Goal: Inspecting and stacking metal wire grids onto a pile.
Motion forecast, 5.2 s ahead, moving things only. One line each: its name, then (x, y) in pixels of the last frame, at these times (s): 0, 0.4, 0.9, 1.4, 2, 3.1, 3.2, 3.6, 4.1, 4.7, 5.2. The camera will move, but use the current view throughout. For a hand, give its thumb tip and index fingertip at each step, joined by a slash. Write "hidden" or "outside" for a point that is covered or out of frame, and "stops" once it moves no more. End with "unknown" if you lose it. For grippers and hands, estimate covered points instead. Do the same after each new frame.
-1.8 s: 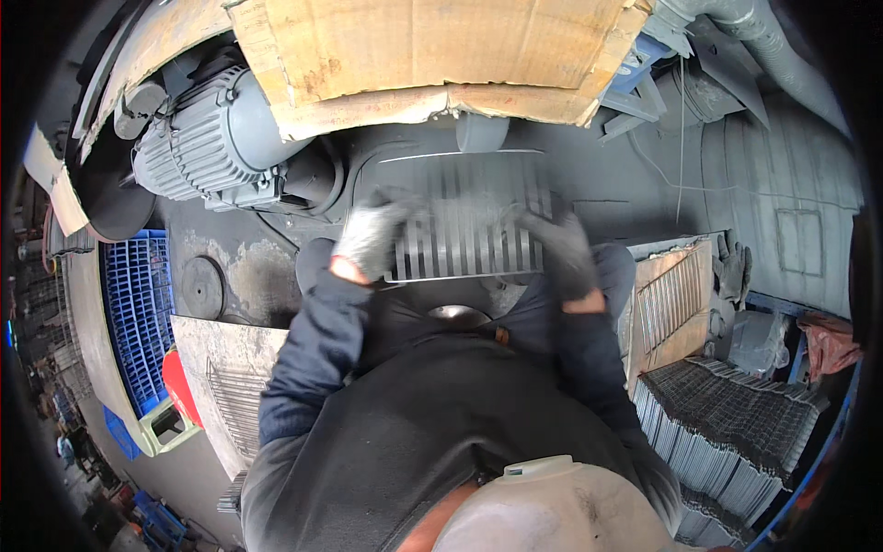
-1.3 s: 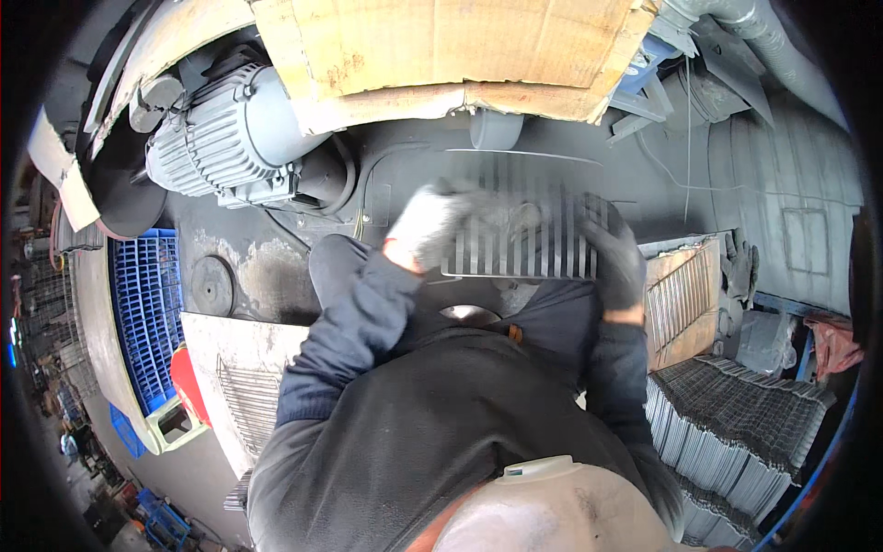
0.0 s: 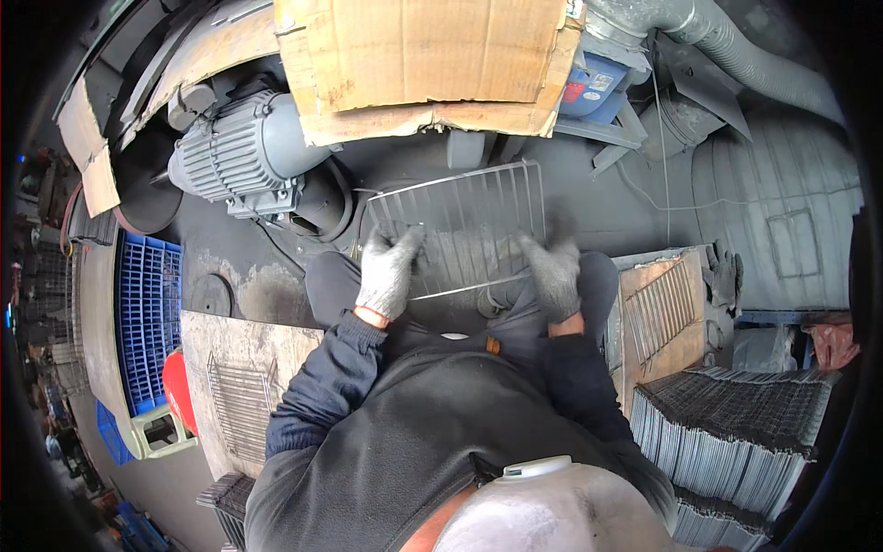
metal wire grid: (461, 230) (494, 217) (497, 230) (496, 236) (447, 248) (502, 217) (452, 214) (517, 219) (367, 256) (412, 269) (443, 219)
left hand: (423, 227)/(418, 229) (455, 207)/(447, 208) (460, 216)/(452, 219) (456, 223)/(445, 215) (401, 242)/(399, 239) (458, 220)/(470, 217) (402, 220)/(412, 213) (473, 218)/(481, 215) (313, 279)/(308, 260) (387, 267)/(381, 255) (396, 242)/(397, 238)
right hand: (524, 237)/(535, 215) (534, 204)/(536, 193) (547, 218)/(548, 205) (551, 243)/(548, 231) (517, 227)/(552, 202) (566, 217)/(557, 204) (513, 210)/(505, 206) (576, 217)/(569, 201) (449, 234)/(442, 217) (455, 276)/(446, 248) (515, 241)/(511, 226)

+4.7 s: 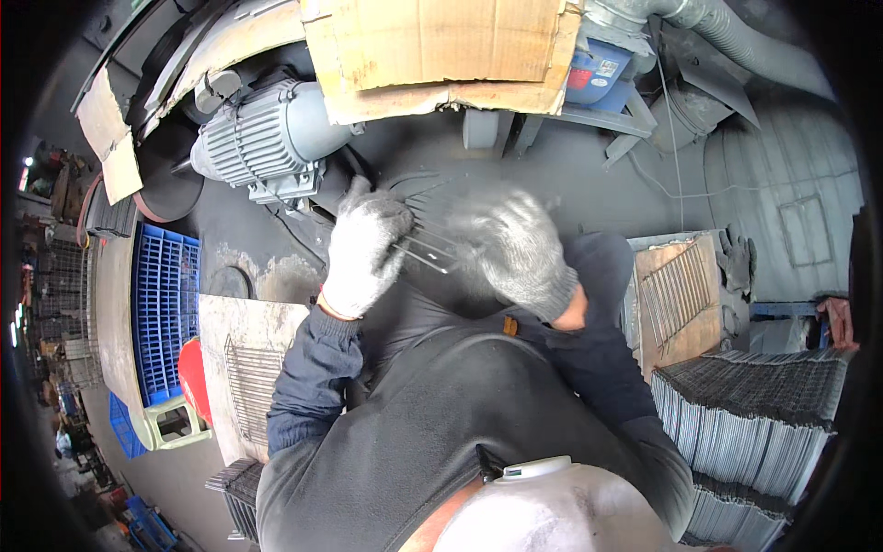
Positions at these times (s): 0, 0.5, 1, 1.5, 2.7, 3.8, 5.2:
metal wire grid: (430, 237) (459, 194) (519, 198) (472, 203) (461, 201) (445, 205) (530, 201)
left hand: (407, 237)/(401, 223) (415, 217)/(416, 214) (481, 195)/(475, 194) (436, 192)/(433, 197) (422, 188)/(422, 196) (409, 190)/(410, 196) (486, 179)/(485, 192)
right hand: (472, 244)/(463, 216) (528, 213)/(524, 199) (563, 198)/(560, 187) (518, 187)/(517, 185) (509, 181)/(509, 178) (497, 182)/(493, 184) (575, 195)/(571, 180)

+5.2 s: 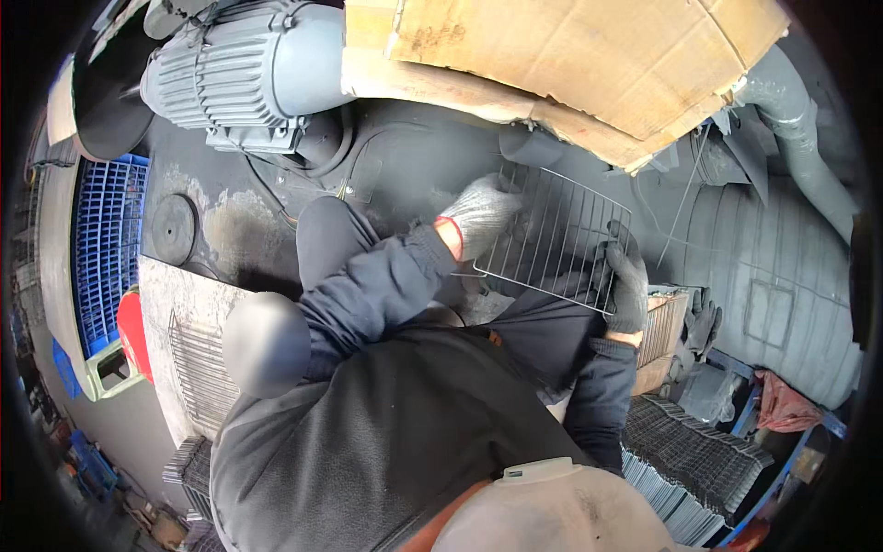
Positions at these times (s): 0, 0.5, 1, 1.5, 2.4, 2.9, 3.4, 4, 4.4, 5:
metal wire grid: (555, 235) (375, 237) (472, 255) (476, 261) (471, 240) (546, 215) (496, 199) (509, 182) (518, 252) (505, 244)
left hand: (518, 197)/(509, 208) (318, 227)/(313, 211) (406, 267)/(389, 261) (396, 266)/(389, 263) (414, 233)/(416, 225) (487, 198)/(495, 196) (441, 177)/(450, 178) (462, 163)/(473, 172) (458, 263)/(466, 242) (442, 234)/(451, 223)
right hand: (602, 247)/(600, 221) (450, 234)/(450, 203) (544, 292)/(641, 284) (544, 266)/(625, 243) (545, 247)/(539, 225) (607, 232)/(599, 213) (562, 215)/(553, 207) (577, 208)/(569, 193) (575, 281)/(582, 253) (568, 273)/(563, 248)

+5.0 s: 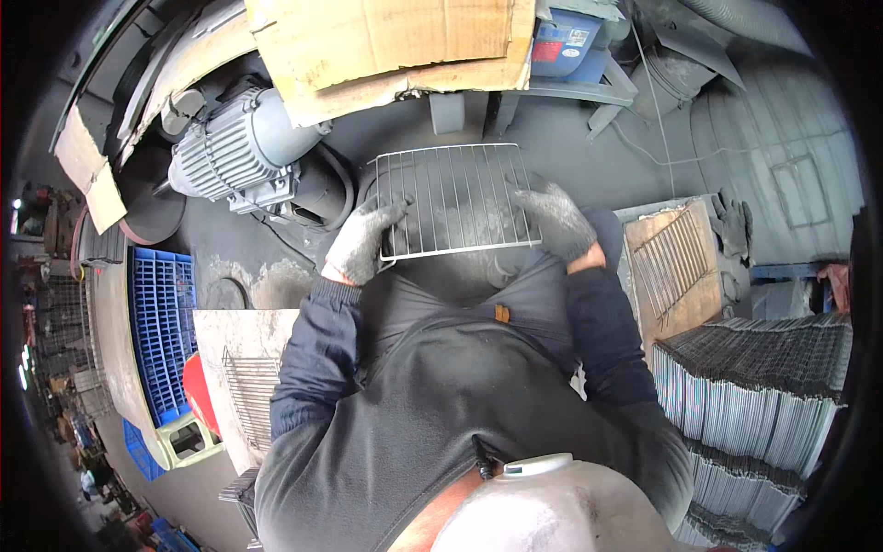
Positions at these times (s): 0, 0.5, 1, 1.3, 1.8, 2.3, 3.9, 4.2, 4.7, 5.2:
metal wire grid: (454, 197) (453, 186) (702, 223) (679, 261) (669, 255) (670, 258) (666, 266) (672, 260) (669, 268) (669, 268)
metal wire grid: (254, 397) (254, 397) (254, 397) (254, 397) (254, 397) (254, 397) (254, 397) (254, 397) (254, 397) (271, 386)
left hand: (400, 208)/(409, 201) (405, 200)/(408, 192) (395, 234)/(394, 227) (380, 257)/(379, 252) (228, 327)/(225, 325) (229, 342)/(224, 352) (224, 357)/(215, 360) (226, 363)/(219, 366) (225, 367)/(218, 371) (258, 361)/(225, 366)
right hand: (520, 198)/(509, 182) (509, 186)/(504, 185) (709, 261)/(720, 255) (686, 283)/(699, 257) (646, 262)/(658, 251) (645, 271)/(660, 255) (636, 282)/(652, 266) (645, 275)/(660, 258) (665, 281)/(679, 269) (640, 224)/(653, 213)

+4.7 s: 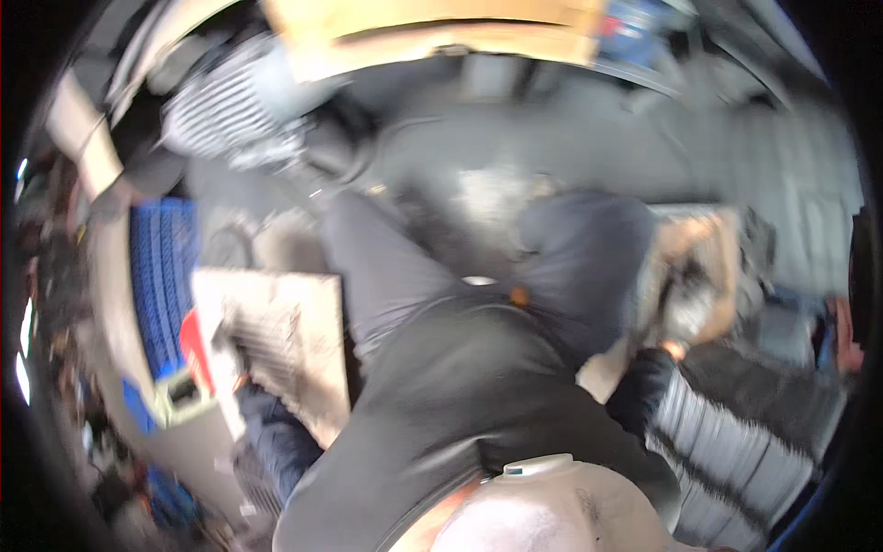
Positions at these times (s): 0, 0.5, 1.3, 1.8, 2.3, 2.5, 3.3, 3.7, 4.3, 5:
metal wire grid: (269, 345) (249, 373) (251, 351) (281, 314) (455, 192) (479, 179) (526, 157) (472, 152) (489, 151) (519, 158)
left hand: (217, 334)/(210, 337) (251, 333)/(217, 338) (210, 311)/(208, 309) (259, 228)/(243, 207) (395, 189)/(357, 171) (432, 167)/(427, 171) (477, 145)/(475, 150) (423, 151)/(420, 156) (441, 145)/(441, 150) (475, 148)/(471, 152)
right hand: (680, 286)/(696, 277) (666, 225)/(680, 215) (673, 232)/(690, 221) (435, 219)/(428, 181) (531, 152)/(523, 156) (540, 154)/(535, 155) (577, 139)/(576, 136) (519, 136)/(521, 130) (543, 136)/(545, 130) (573, 136)/(575, 131)

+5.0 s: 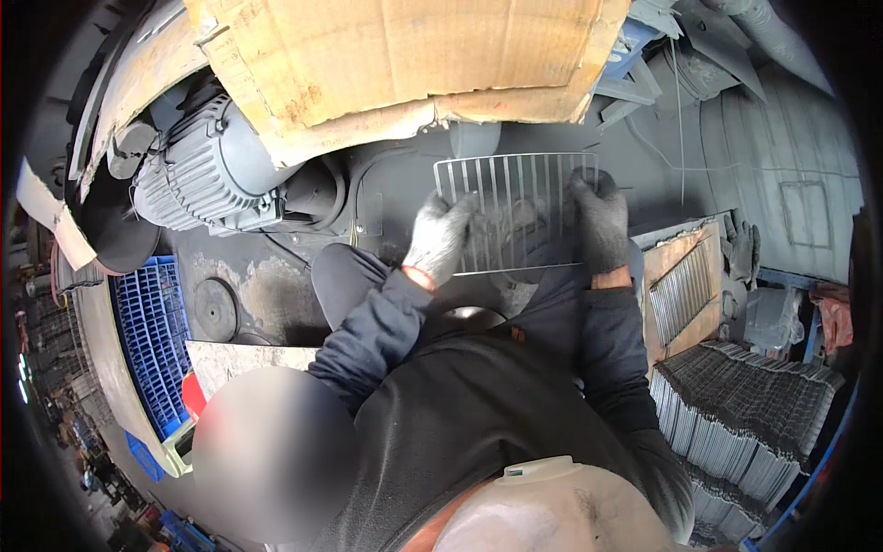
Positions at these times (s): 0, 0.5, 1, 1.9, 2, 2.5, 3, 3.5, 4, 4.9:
metal wire grid: (516, 211) (504, 219) (516, 211) (522, 246) (503, 248) (492, 266) (477, 244) (474, 194) (463, 240) (499, 225)
left hand: (470, 201)/(466, 204) (456, 204)/(455, 210) (459, 211)/(465, 203) (464, 252)/(454, 240) (445, 259)/(434, 248) (426, 277)/(417, 263) (421, 251)/(410, 243) (433, 187)/(417, 188) (414, 233)/(400, 216) (457, 210)/(447, 209)
right hand: (570, 182)/(572, 174) (565, 223)/(562, 205) (578, 215)/(577, 190) (582, 266)/(586, 250) (561, 258)/(568, 245) (550, 265)/(558, 245) (537, 242)/(537, 227) (523, 173)/(522, 170) (501, 216)/(524, 189) (555, 209)/(549, 199)

